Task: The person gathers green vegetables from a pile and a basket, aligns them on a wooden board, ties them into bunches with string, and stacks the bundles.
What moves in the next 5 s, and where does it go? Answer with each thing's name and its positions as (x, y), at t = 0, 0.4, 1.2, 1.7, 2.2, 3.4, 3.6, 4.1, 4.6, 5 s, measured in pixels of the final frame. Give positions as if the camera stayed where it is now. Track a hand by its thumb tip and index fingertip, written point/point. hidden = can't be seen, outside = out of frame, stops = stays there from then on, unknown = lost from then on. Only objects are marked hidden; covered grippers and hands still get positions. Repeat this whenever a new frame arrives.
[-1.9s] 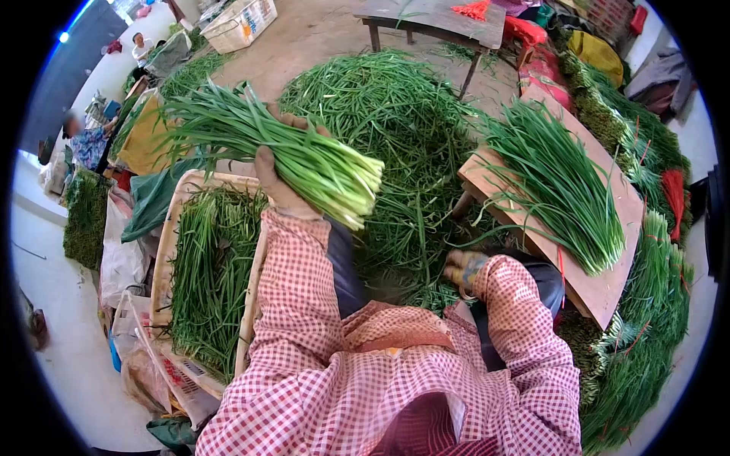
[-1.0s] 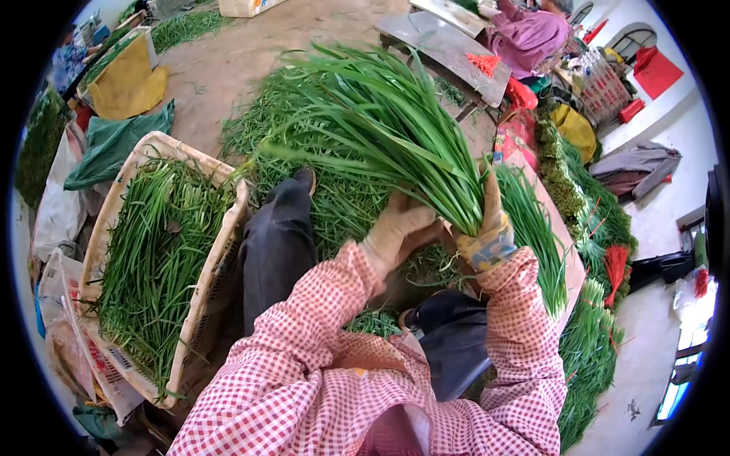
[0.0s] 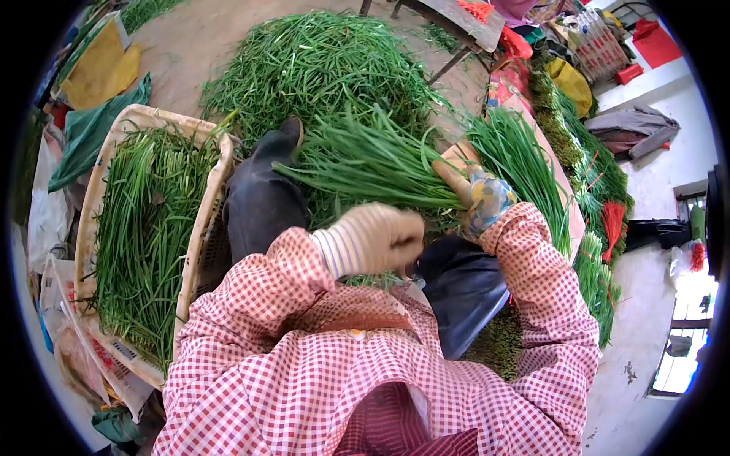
bunch of green chives: (382, 165) (373, 173) (396, 97) (460, 219) (531, 197) (546, 197) (531, 184) (528, 181) (517, 183) (517, 191)
left hand: (415, 248)/(412, 241) (412, 191)/(417, 178) (439, 299)/(461, 249) (429, 173)/(459, 167) (516, 65)/(510, 73) (532, 250)/(557, 222) (535, 254)/(561, 221) (536, 246)/(562, 225) (530, 251)/(556, 226) (504, 272)/(514, 268)
right hand: (464, 212)/(439, 164) (455, 219)/(442, 174) (435, 118)/(436, 82) (476, 283)/(499, 243) (552, 259)/(563, 234) (554, 251)/(580, 221) (542, 255)/(565, 225) (535, 261)/(559, 226) (529, 264)/(560, 225) (532, 259)/(563, 225)

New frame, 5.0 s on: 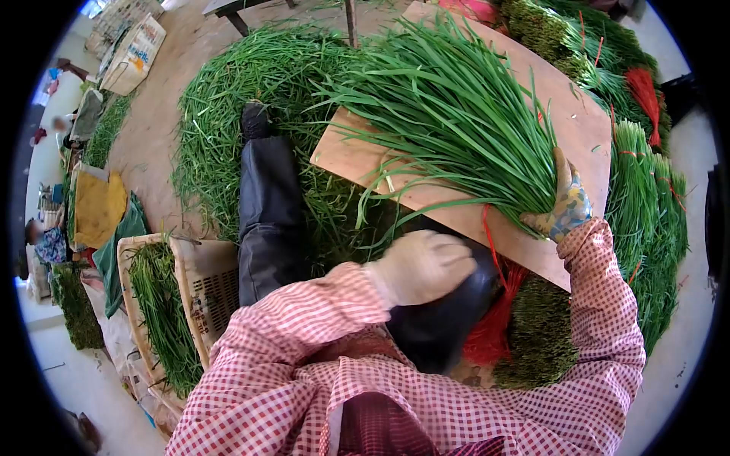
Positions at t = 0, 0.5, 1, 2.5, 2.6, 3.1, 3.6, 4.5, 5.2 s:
bunch of green chives: (462, 128) (461, 126) (458, 120) (482, 134) (482, 135) (479, 125) (468, 108) (471, 112) (465, 112)
red tying string: (489, 237) (489, 237) (489, 237) (489, 237) (489, 237) (489, 237) (489, 237) (489, 237) (524, 134)
left hand: (457, 270)/(474, 259) (385, 179)/(380, 164) (235, 104)/(224, 90) (503, 229)/(509, 219) (507, 227)/(511, 218) (514, 253)/(526, 247) (512, 204)/(548, 146) (512, 200)/(534, 142) (514, 203)/(530, 143)
right hand: (526, 217)/(558, 145) (528, 219)/(557, 145) (527, 218)/(559, 147) (528, 211)/(554, 148) (529, 212)/(555, 148) (529, 212)/(558, 151) (526, 220)/(551, 156) (531, 221)/(553, 153) (529, 124)/(531, 123)

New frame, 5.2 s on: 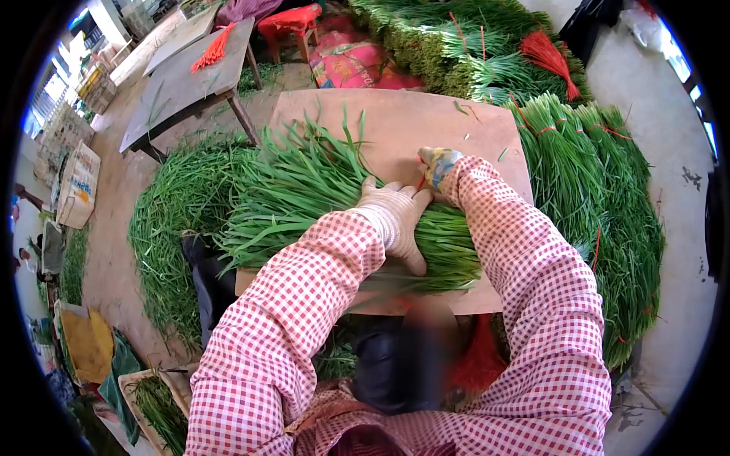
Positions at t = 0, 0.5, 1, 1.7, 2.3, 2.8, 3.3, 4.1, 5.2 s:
bunch of green chives: (342, 203) (349, 213) (357, 212) (353, 219) (336, 217) (336, 217) (330, 219) (315, 213) (339, 235)
red tying string: (421, 182) (440, 196) (412, 309) (420, 307) (447, 254) (456, 249) (441, 250) (434, 245) (431, 254)
left hand: (418, 269)/(421, 197) (420, 271)/(419, 198) (419, 270)/(427, 202) (420, 267)/(427, 195) (419, 275)/(427, 202) (415, 279)/(427, 200) (417, 279)/(424, 204) (422, 288)/(437, 209) (340, 330)/(345, 302)
right hand: (422, 170)/(425, 167) (446, 198)/(443, 190) (456, 315)/(449, 302) (421, 328)/(418, 321) (456, 228)/(460, 196) (449, 237)/(445, 203) (431, 221)/(437, 207) (451, 177)/(448, 184) (434, 302)/(442, 293)

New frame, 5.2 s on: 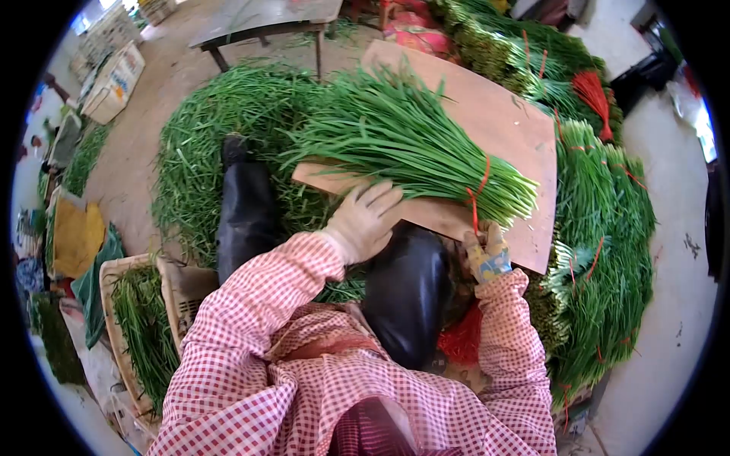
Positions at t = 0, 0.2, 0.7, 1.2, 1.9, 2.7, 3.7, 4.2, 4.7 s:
bunch of green chives: (416, 148) (416, 148) (416, 148) (416, 148) (416, 148) (425, 144) (456, 166) (537, 76) (392, 98)
red tying string: (477, 194) (478, 192) (481, 195) (481, 191) (481, 189) (480, 183) (486, 215) (481, 190) (473, 161)
left hand: (387, 234)/(403, 205) (336, 206)/(336, 202) (324, 132)/(314, 133) (384, 221)/(366, 174) (342, 209)/(321, 178) (404, 268)/(408, 256) (469, 207)/(467, 210) (512, 180)/(492, 111) (441, 158)/(448, 163)
right hand: (471, 233)/(477, 230) (473, 222)/(476, 215) (469, 223)/(470, 215) (468, 217)/(472, 212) (467, 220)/(471, 212) (502, 174)/(500, 189) (485, 223)/(484, 195) (481, 194)/(493, 141) (458, 180)/(478, 132)

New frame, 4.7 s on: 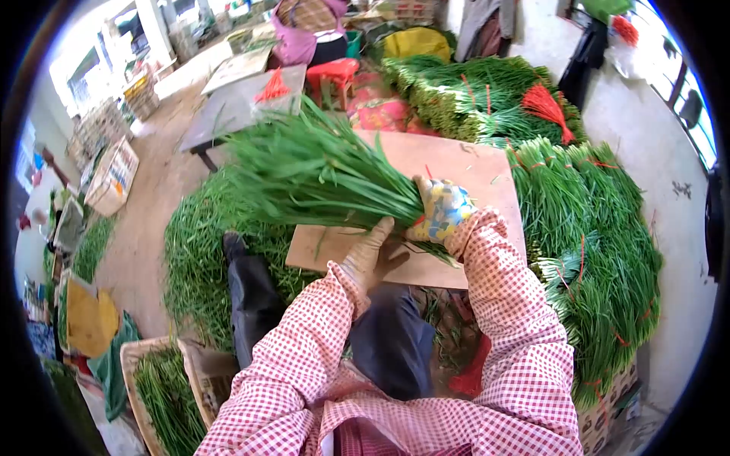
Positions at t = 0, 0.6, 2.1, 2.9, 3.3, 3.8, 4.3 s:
bunch of green chives: (348, 182) (342, 215) (362, 215) (354, 239) (361, 239) (394, 220) (397, 222)
red tying string: (420, 217) (426, 221) (419, 239) (416, 241) (414, 226) (406, 206) (405, 212)
left hand: (390, 223)/(402, 224) (431, 270)/(436, 256) (325, 217)/(326, 219) (397, 268)/(400, 214) (403, 255)/(399, 209) (404, 237)/(405, 201) (401, 243)/(403, 199)
right hand: (409, 236)/(418, 192) (432, 254)/(432, 206) (420, 259)/(431, 206) (434, 262)/(433, 208) (449, 249)/(420, 202) (418, 260)/(420, 251) (413, 244)/(418, 239)

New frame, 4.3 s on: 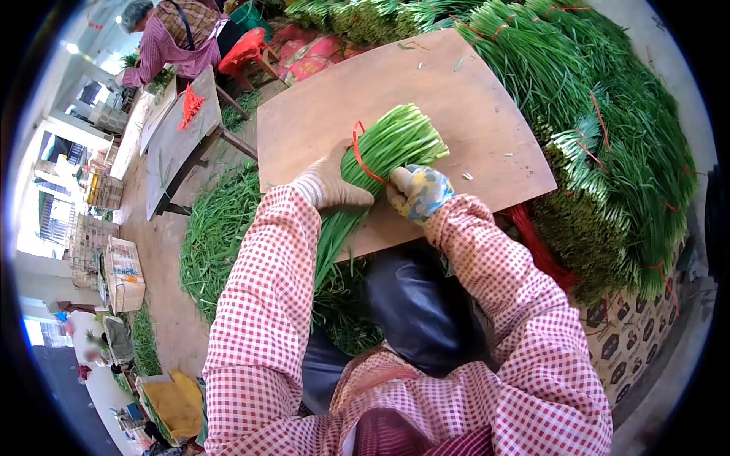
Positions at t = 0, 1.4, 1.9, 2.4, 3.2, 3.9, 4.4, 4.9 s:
bunch of green chives: (365, 171) (332, 224) (338, 226) (338, 228) (332, 221) (294, 210) (211, 350) (254, 337)
red tying string: (363, 160) (401, 184) (432, 188) (411, 207) (370, 208) (318, 209) (104, 303) (163, 323)
left hand: (373, 201)/(355, 145) (412, 230)/(372, 165) (401, 225)/(386, 159) (405, 230)/(384, 155) (411, 211)/(392, 149) (331, 206)/(275, 134) (122, 351)/(129, 302) (177, 333)/(184, 317)
right hand: (391, 192)/(394, 184) (389, 154)/(387, 145) (531, 146)/(525, 134) (444, 245)/(451, 226) (388, 212)/(398, 235) (398, 286)/(399, 206) (249, 348)/(201, 292) (429, 376)/(422, 362)

